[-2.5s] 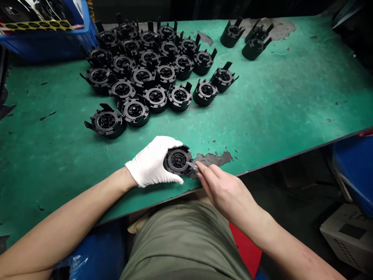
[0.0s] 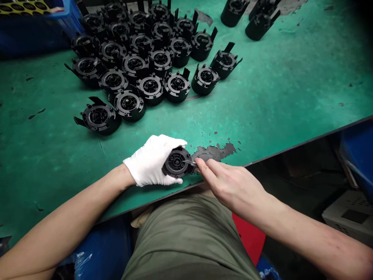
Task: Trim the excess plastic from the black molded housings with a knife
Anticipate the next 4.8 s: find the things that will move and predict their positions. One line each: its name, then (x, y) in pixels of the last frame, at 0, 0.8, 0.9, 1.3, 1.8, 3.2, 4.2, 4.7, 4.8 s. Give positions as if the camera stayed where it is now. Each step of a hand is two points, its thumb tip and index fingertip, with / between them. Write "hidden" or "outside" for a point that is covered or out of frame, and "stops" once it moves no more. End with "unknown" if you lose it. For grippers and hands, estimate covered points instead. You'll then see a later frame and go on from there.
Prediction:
trimming knife: (191, 163) (204, 154) (206, 152) (192, 156) (188, 159) stops
left hand: (180, 180)/(185, 144) (174, 173)/(189, 140) (172, 170)/(187, 137) (165, 163)/(185, 141) stops
right hand: (216, 172)/(198, 160) (215, 162)/(205, 150) (214, 158)/(206, 147) (197, 158)/(199, 154) (193, 162)/(196, 159) (194, 158)/(204, 161) (200, 156)/(205, 163) stops

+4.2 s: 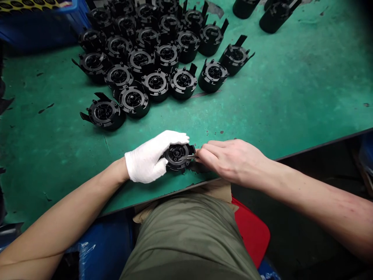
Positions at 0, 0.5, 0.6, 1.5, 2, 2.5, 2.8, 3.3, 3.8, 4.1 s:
black molded plastic housing: (178, 156) (179, 155) (179, 156) (184, 115) (241, 174) (231, 150) (246, 159) (246, 142) (229, 167) (221, 170)
trimming knife: (191, 157) (191, 158) (192, 158) (269, 157) (306, 167) (297, 93) (351, 142) (283, 138) (274, 151) (266, 157)
left hand: (167, 161)/(189, 142) (169, 160)/(189, 141) (169, 161)/(189, 142) (234, 167)/(201, 92) (248, 189)/(227, 151) (243, 164)/(232, 150) (247, 163)/(252, 150) (254, 154)/(277, 132) (248, 186)/(229, 137) (241, 188)/(220, 141)
right hand: (204, 156)/(209, 163) (204, 155)/(210, 163) (203, 155)/(210, 163) (261, 164)/(255, 164) (267, 173)/(275, 130) (274, 83)/(256, 82) (333, 114)/(310, 113) (261, 129)/(253, 127) (248, 146)/(236, 138) (241, 148)/(229, 144)

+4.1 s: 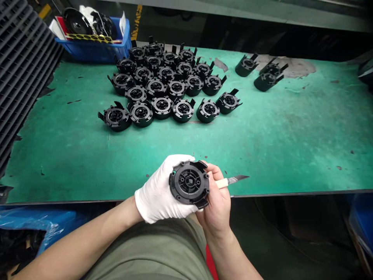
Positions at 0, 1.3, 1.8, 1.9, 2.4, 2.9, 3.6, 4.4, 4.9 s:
black molded plastic housing: (190, 184) (282, 136) (241, 140) (258, 138) (183, 165) (173, 167) (171, 166) (178, 170) (167, 172)
trimming knife: (226, 182) (298, 190) (243, 149) (279, 152) (187, 196) (191, 186) (201, 170) (199, 172) (185, 172)
left hand: (202, 204)/(192, 159) (180, 173)/(167, 145) (175, 173)/(171, 154) (176, 175)/(176, 159) (197, 183)/(180, 140) (183, 184)/(167, 140) (166, 184)/(164, 146) (181, 183)/(170, 152) unknown
right hand: (209, 170)/(203, 166) (247, 159)/(244, 153) (248, 146)/(252, 147) (261, 142)/(266, 146) (186, 172)/(188, 183) (185, 171)/(181, 179) (199, 174)/(198, 161) (195, 176)/(190, 168) (191, 181)/(186, 173)

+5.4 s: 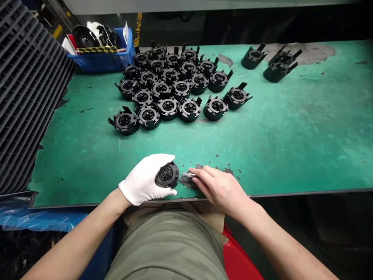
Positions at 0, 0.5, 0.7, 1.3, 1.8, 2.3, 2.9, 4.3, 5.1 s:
trimming knife: (190, 174) (183, 177) (181, 178) (181, 179) (179, 182) (178, 181) (177, 178) (177, 183) (180, 187)
left hand: (176, 194)/(172, 158) (167, 188)/(174, 158) (167, 188)/(174, 159) (168, 188)/(173, 159) (167, 188)/(172, 158) (166, 187)/(172, 159) (166, 189)/(171, 158) (166, 185)/(170, 158) (166, 186)/(170, 159)
right hand: (195, 180)/(189, 171) (202, 183)/(187, 171) (201, 186)/(187, 174) (202, 195)/(186, 176) (195, 192)/(184, 179) (197, 188)/(184, 177) (190, 177)/(181, 175) (190, 196)/(182, 184) (193, 203)/(184, 186)

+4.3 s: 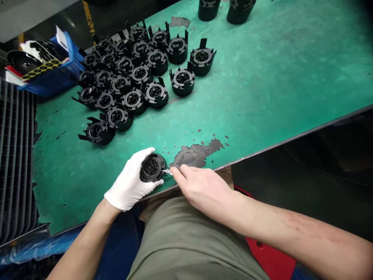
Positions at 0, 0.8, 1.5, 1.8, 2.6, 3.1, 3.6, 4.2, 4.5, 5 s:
black molded plastic housing: (153, 168) (153, 169) (153, 169) (153, 169) (153, 170) (154, 169) (155, 169) (161, 167) (161, 161) (160, 161)
trimming knife: (168, 172) (168, 174) (171, 171) (170, 171) (169, 174) (181, 162) (175, 166) (175, 162) (177, 158) (167, 153)
left hand: (160, 177)/(153, 150) (160, 177)/(154, 151) (161, 178)/(154, 150) (161, 178)/(153, 151) (160, 178)/(154, 151) (163, 179)/(153, 151) (164, 179)/(147, 163) (162, 172)/(163, 154) (165, 167)/(164, 151) (160, 168)/(161, 150)
right hand: (184, 179)/(174, 170) (184, 185)/(173, 172) (185, 178)/(177, 169) (186, 179)/(176, 170) (187, 182)/(176, 176) (177, 164)/(170, 163) (168, 171)/(159, 155) (180, 163)/(166, 152) (185, 164)/(171, 150) (173, 157)/(173, 156)

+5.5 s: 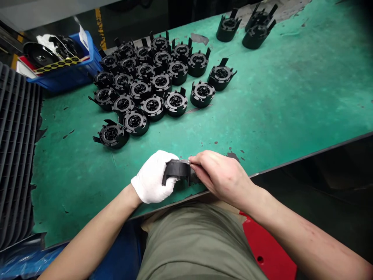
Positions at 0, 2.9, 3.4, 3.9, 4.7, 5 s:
trimming knife: (186, 162) (185, 167) (242, 182) (197, 176) (190, 167) (186, 170)
left hand: (175, 177)/(179, 164) (167, 162)/(171, 163) unknown
right hand: (193, 167)/(192, 165) (195, 168)/(198, 173) (197, 193)/(198, 198) (198, 176)/(210, 184) (194, 173)/(189, 168) (193, 174)/(189, 171)

